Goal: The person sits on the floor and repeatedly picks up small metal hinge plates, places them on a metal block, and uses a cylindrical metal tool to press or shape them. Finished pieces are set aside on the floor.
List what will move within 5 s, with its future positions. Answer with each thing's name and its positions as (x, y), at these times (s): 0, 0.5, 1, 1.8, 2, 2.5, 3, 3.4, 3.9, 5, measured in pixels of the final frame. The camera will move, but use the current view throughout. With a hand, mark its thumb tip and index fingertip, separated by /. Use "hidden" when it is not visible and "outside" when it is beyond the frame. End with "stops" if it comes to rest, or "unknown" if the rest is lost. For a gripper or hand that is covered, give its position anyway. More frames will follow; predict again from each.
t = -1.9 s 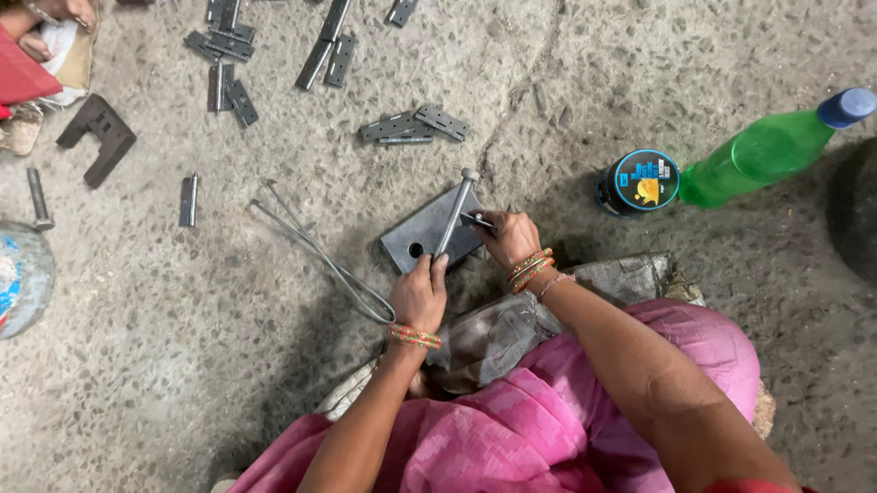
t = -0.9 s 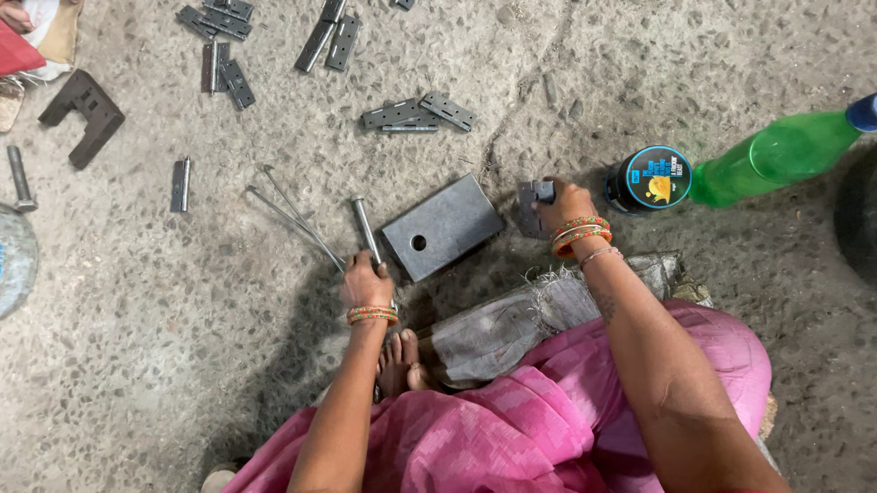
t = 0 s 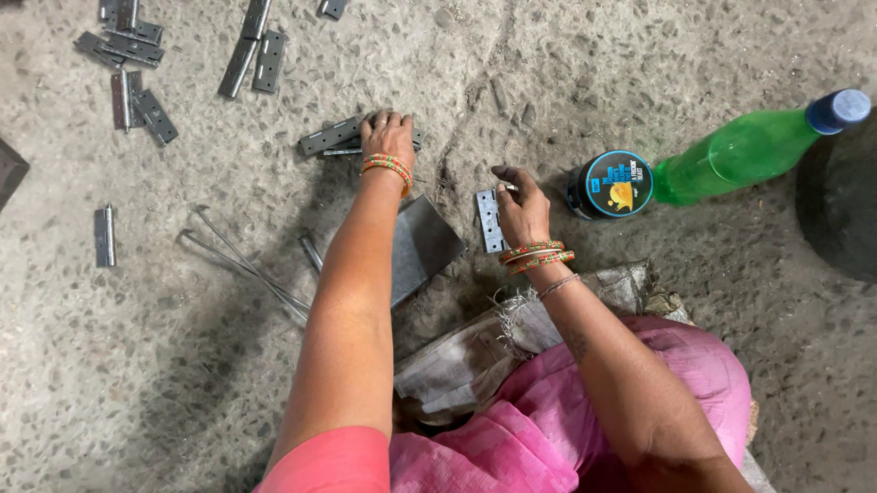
steel hinge: (410, 137) (394, 158) (402, 240) (435, 237) (436, 234) (434, 237) (375, 227) (378, 230) (386, 220) (434, 239)
left hand: (405, 129)/(411, 110) (393, 171)/(384, 154) (389, 253)/(388, 234) (421, 239)/(423, 238) (423, 239)/(421, 236) (440, 247)/(445, 253) (377, 228)/(383, 241) (378, 230)/(388, 240) (384, 231)/(398, 242) (423, 246)/(434, 250)
right hand: (501, 186)/(499, 170) (481, 197)/(476, 184) (456, 226)/(452, 213) (441, 226)/(437, 225) (445, 223)/(443, 226) (440, 226)/(448, 218) (448, 212)/(443, 209) (449, 215)/(443, 211) (449, 218)/(444, 212) (442, 224)/(438, 226)

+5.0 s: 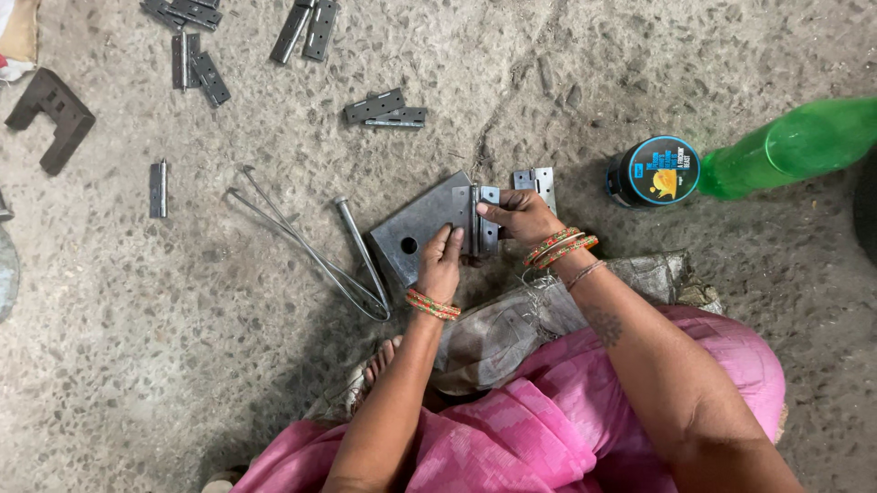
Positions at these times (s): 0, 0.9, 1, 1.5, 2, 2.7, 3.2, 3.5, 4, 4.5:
steel hinge: (477, 219) (460, 223) (466, 224) (474, 218) (539, 200) (541, 193) stops
steel hinge: (374, 105) (374, 105) (374, 105) (374, 105) (374, 105) (387, 110) (375, 147) (353, 165) (431, 197) (504, 207)
left hand: (461, 228)/(471, 233) (437, 229)/(446, 204) (444, 232)/(456, 207) (458, 220)/(460, 196) (432, 192)/(428, 174) (377, 126)/(376, 90) (386, 154)/(383, 146) (383, 186)/(363, 174) (432, 225)/(419, 212) (489, 220)/(485, 207)
right hand: (481, 208)/(477, 210) (503, 179)/(495, 179) (503, 183)/(494, 178) (491, 218)/(485, 198) (550, 184)/(552, 173) (533, 189)/(540, 173) (518, 192)/(518, 179) (513, 196)/(512, 186) (496, 207)/(493, 197) (496, 186)/(492, 201)

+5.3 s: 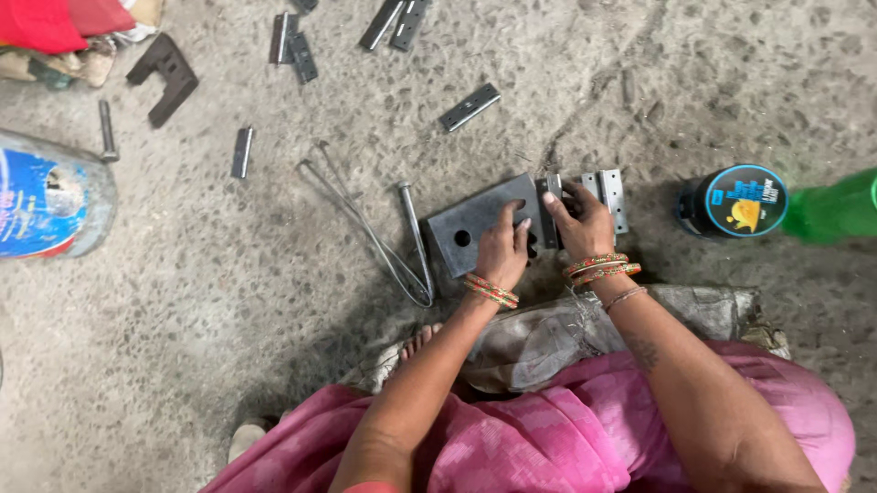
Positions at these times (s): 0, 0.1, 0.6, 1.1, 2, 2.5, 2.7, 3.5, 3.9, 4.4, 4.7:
long steel bolt: (417, 238) (417, 238) (428, 231) (451, 195) (538, 231) (482, 211) (422, 225) (490, 277) (474, 249) (484, 239) (497, 217)
steel hinge: (552, 210) (555, 201) (529, 204) (527, 204) (526, 210) (536, 202) (537, 204) (537, 204) (537, 204) (543, 211) (547, 212)
left hand: (523, 221)/(513, 200) (491, 223)/(482, 207) (436, 251)/(415, 239) (443, 235)/(444, 228) (512, 270)/(505, 264) (455, 220)/(431, 238) (400, 228)/(375, 246) (496, 272)/(480, 286) (500, 261)/(486, 273) (482, 262)/(470, 254) (484, 259)/(468, 256)
right hand: (547, 196)/(557, 181) (541, 212)/(560, 183) (539, 223)/(543, 203) (540, 224)/(552, 214) (543, 223)/(558, 198) (547, 213)/(556, 195) (550, 212)/(563, 193) (564, 216)/(570, 189) (578, 211)/(585, 188) (559, 219)/(569, 208) (559, 222)/(571, 213)

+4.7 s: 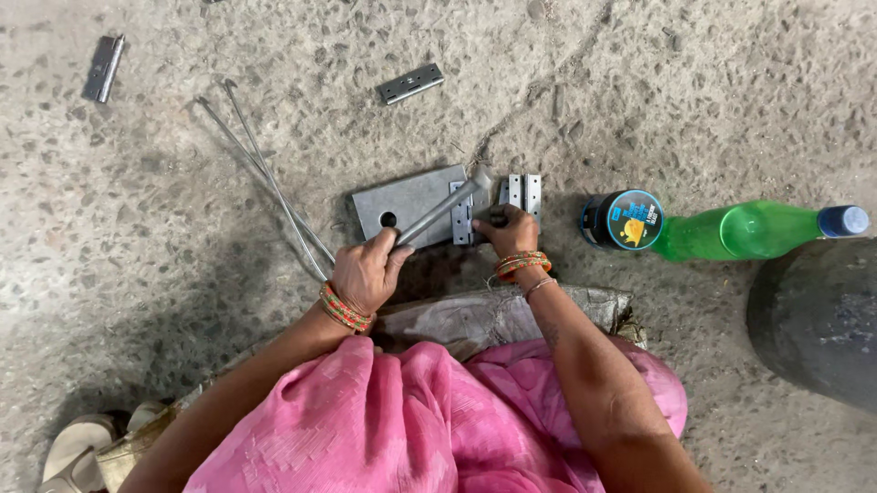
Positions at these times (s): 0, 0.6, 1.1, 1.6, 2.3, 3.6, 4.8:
long steel bolt: (436, 212) (434, 226) (406, 233) (394, 211) (433, 206) (331, 198) (331, 198)
steel hinge: (469, 212) (470, 212) (472, 214) (466, 193) (456, 204) (506, 217) (513, 207)
steel hinge: (411, 84) (411, 84) (411, 84) (411, 84) (411, 84) (412, 81) (394, 174)
left hand: (407, 251)/(389, 246) (408, 251)/(390, 250) (391, 262)/(373, 266) (383, 240)/(369, 253) (411, 247)/(394, 252) (394, 111)/(398, 96) (392, 191)/(382, 182)
right hand: (476, 222)/(487, 216) (474, 223)/(491, 218) (472, 225)/(485, 221) (472, 200)/(475, 187) (463, 209)/(462, 191) (512, 210)/(506, 202) (479, 226)/(473, 220)

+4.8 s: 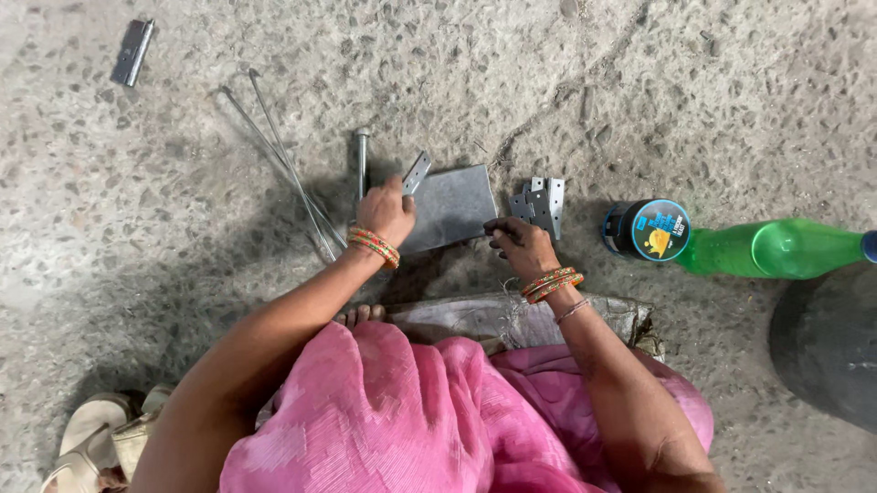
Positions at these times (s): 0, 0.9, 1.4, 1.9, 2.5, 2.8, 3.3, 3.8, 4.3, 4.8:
long steel bolt: (362, 171) (362, 171) (362, 171) (362, 171) (346, 188) (331, 166) (391, 209) (387, 210) (391, 208) (394, 206)
steel hinge: (414, 175) (462, 249) (455, 253) (483, 223) (448, 207) (444, 196) stops
left hand: (410, 192)/(401, 183) (465, 276)/(455, 262) (450, 278)/(439, 250) (409, 229)/(400, 217) (377, 225)/(366, 213) (369, 184)/(365, 202) (400, 233)/(386, 236) stops
right hand: (497, 232)/(490, 225) (480, 243)/(461, 242) (469, 252)/(461, 263) (479, 232)/(495, 220) (468, 220)/(472, 205) (465, 210)/(469, 199) (465, 211)/(470, 201) (464, 217)/(467, 206) (464, 221)/(466, 211) (451, 221)/(464, 211)

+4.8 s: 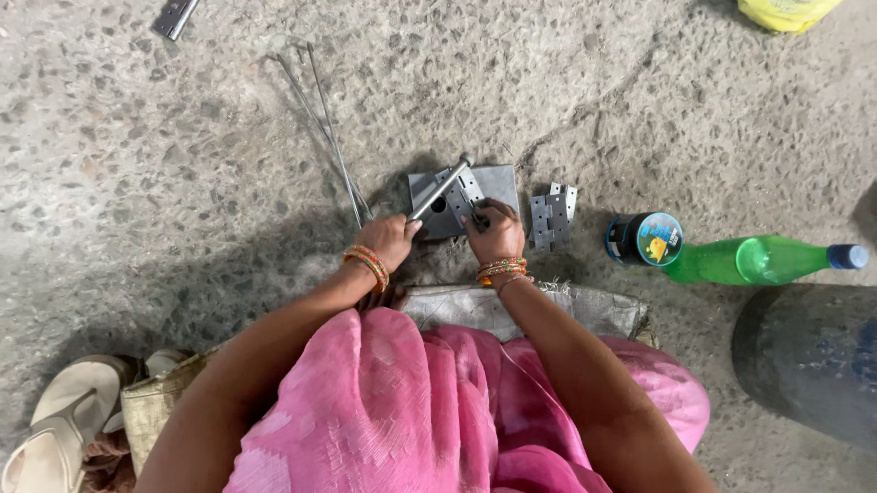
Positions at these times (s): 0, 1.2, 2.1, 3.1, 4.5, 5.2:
long steel bolt: (437, 192) (416, 217) (402, 228) (402, 223) (482, 207) (480, 221)
steel hinge: (550, 220) (550, 220) (556, 213) (565, 187) (503, 203) (507, 205)
steel hinge: (463, 196) (471, 211) (527, 225) (535, 200) (483, 202) (486, 205)
left hand: (420, 220)/(401, 231) (398, 242)/(385, 248) (379, 261)/(366, 256) (385, 251)/(370, 247) (454, 234)/(444, 228) (454, 243)/(448, 228)
right hand: (465, 219)/(478, 211) (468, 219)/(490, 212) (528, 229)/(577, 199) (540, 185)/(545, 181) (470, 199)/(483, 183) (469, 201)/(484, 181)

